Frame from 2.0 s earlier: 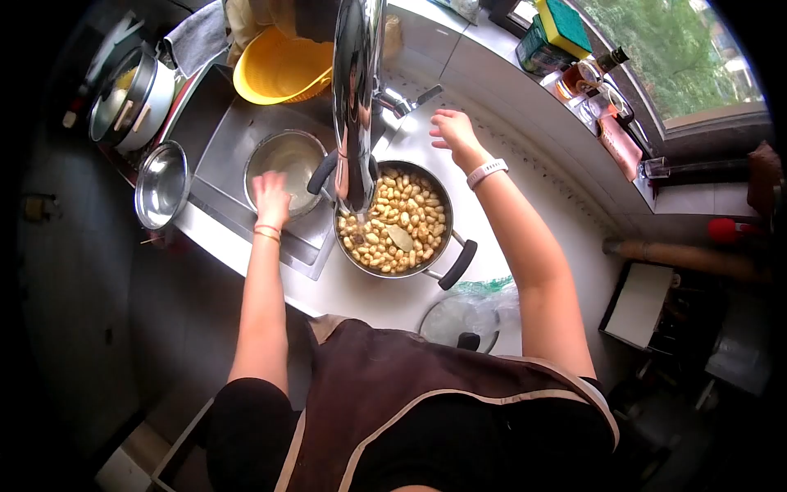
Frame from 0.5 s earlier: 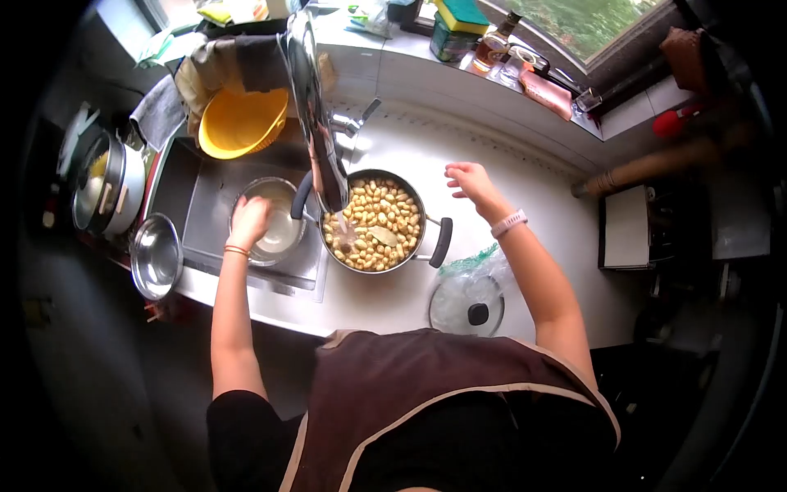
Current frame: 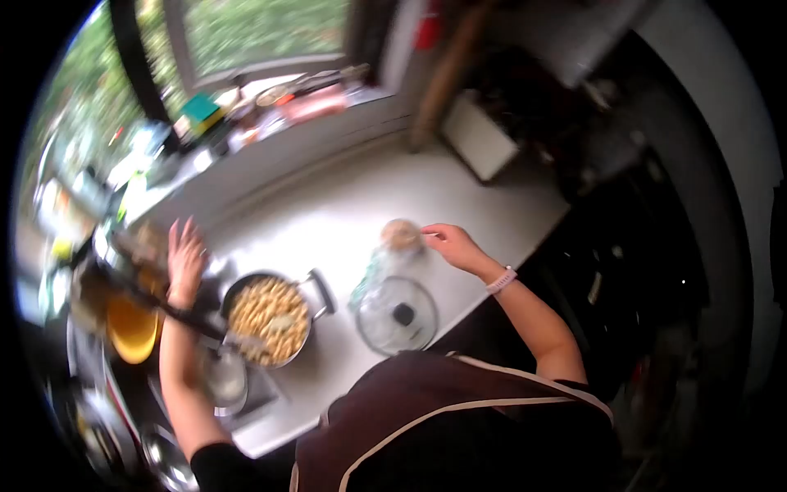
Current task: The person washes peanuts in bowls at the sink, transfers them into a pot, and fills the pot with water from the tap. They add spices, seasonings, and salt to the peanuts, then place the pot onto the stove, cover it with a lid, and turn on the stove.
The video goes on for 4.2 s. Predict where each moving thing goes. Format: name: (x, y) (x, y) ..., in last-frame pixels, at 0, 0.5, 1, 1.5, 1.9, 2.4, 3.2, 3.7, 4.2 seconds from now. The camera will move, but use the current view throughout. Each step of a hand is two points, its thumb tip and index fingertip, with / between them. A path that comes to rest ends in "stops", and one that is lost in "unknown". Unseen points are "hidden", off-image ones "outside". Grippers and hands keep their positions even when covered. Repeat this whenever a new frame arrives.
white salt jar: hidden (615, 88) (606, 85) (599, 121) (416, 351) (317, 403) (268, 385) (278, 363) (270, 381)
salt jar lid with attached spoon: hidden (624, 86) (617, 97) (605, 114) (419, 316) (327, 374) (266, 315) (293, 330) (268, 312)
left hand: (205, 253)/(203, 239) (188, 363)/(172, 356) (223, 419)/(202, 420) (480, 247)/(443, 221) (387, 357)/(390, 320) (299, 408)/(309, 365) (253, 397)/(264, 369) (261, 368)/(274, 344) (252, 392)/(265, 365)
right hand: (427, 239)/(423, 232) (589, 136)/(584, 134) (598, 78)/(605, 84) (596, 133)/(592, 99) (436, 321)/(409, 297) (342, 372)/(324, 371) (269, 312)/(266, 300) (283, 329)/(294, 326) (269, 309)/(271, 297)

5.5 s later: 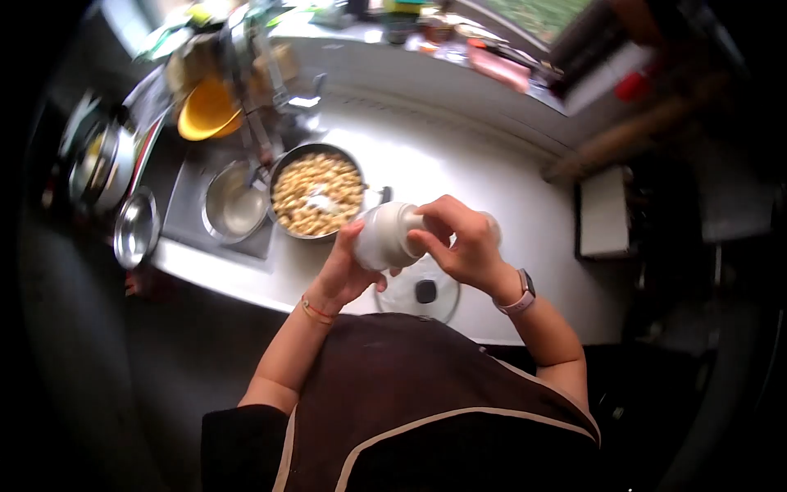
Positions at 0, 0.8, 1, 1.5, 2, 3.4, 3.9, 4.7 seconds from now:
white salt jar: (385, 236) (733, 286) (733, 271) (380, 9) stops
salt jar lid with attached spoon: (414, 230) (726, 284) (733, 259) hidden hidden hidden hidden hidden
lidded black frying pan with cream handle: hidden (640, 409) (640, 409) (640, 409) (615, 410) (599, 344) stops
left hand: (358, 218)/(397, 220) (634, 304)/(625, 290) (586, 299)/(575, 290) (566, 300)/(553, 295) (566, 299)/(558, 299) (281, 236)/(283, 235) (258, 173)/(258, 167) (313, 162)/(321, 168)
right hand: (415, 239)/(421, 220) (727, 284)/(740, 294) (731, 263)/(746, 274) (706, 321)/(715, 334) (597, 416)/(587, 408) (578, 332)/(580, 328) (316, 221)/(307, 199) (304, 177)/(315, 171)

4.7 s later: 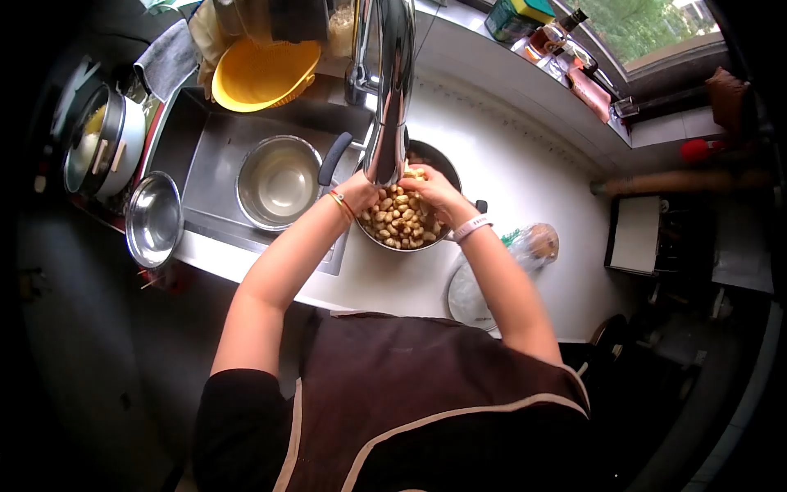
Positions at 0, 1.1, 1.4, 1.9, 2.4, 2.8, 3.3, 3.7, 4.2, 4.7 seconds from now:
two-handled black pot of peanuts: (406, 197) (406, 197) (406, 197) (406, 197) (412, 192) (440, 177) (449, 195) (454, 196) (499, 187) (499, 187)
left hand: (400, 160)/(405, 167) (321, 151)/(323, 147) (322, 138)/(326, 127) (343, 156)/(347, 157) (348, 137)/(356, 131) (407, 92)/(414, 99) (446, 139)/(452, 146) (461, 141)/(463, 147) (445, 127)/(451, 123) (246, 102)/(249, 100)
right hand: (399, 182)/(403, 171) (431, 171)/(427, 159) (448, 154)/(443, 142) (475, 220)/(468, 223) (482, 227)/(473, 229) (501, 240)/(492, 239) (471, 246)/(462, 247) (469, 246)/(461, 250) (369, 230)/(357, 219) (380, 210)/(382, 202)

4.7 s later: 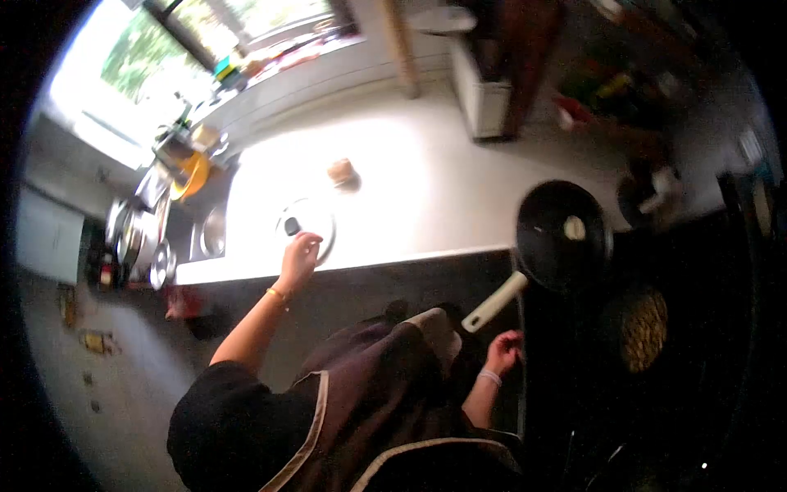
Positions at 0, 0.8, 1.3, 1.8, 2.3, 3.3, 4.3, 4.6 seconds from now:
glass pot lid with black knob: (304, 230) (323, 251) (691, 338) (697, 310) (697, 304) (678, 322) stops
left hand: (317, 242)/(320, 238) (311, 240)/(310, 227) (696, 349)/(714, 331) (716, 315)/(727, 293) (719, 311)/(729, 288) (618, 357)/(633, 339) outside outside
right hand: (518, 341)/(520, 330) (532, 337)/(532, 334) (518, 389)/(507, 377) (675, 367)/(687, 357) (708, 413)/(696, 401) (519, 436)/(525, 424) outside outside

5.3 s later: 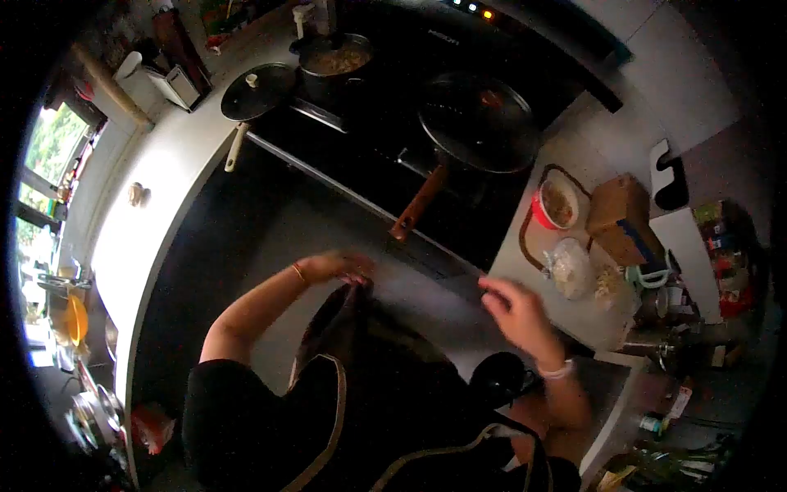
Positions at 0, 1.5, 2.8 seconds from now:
left hand: (362, 263)/(372, 264) (293, 165)/(296, 169) (223, 343)/(226, 343)
right hand: (484, 306)/(481, 288) (402, 212)/(419, 176) (193, 203)/(192, 216)

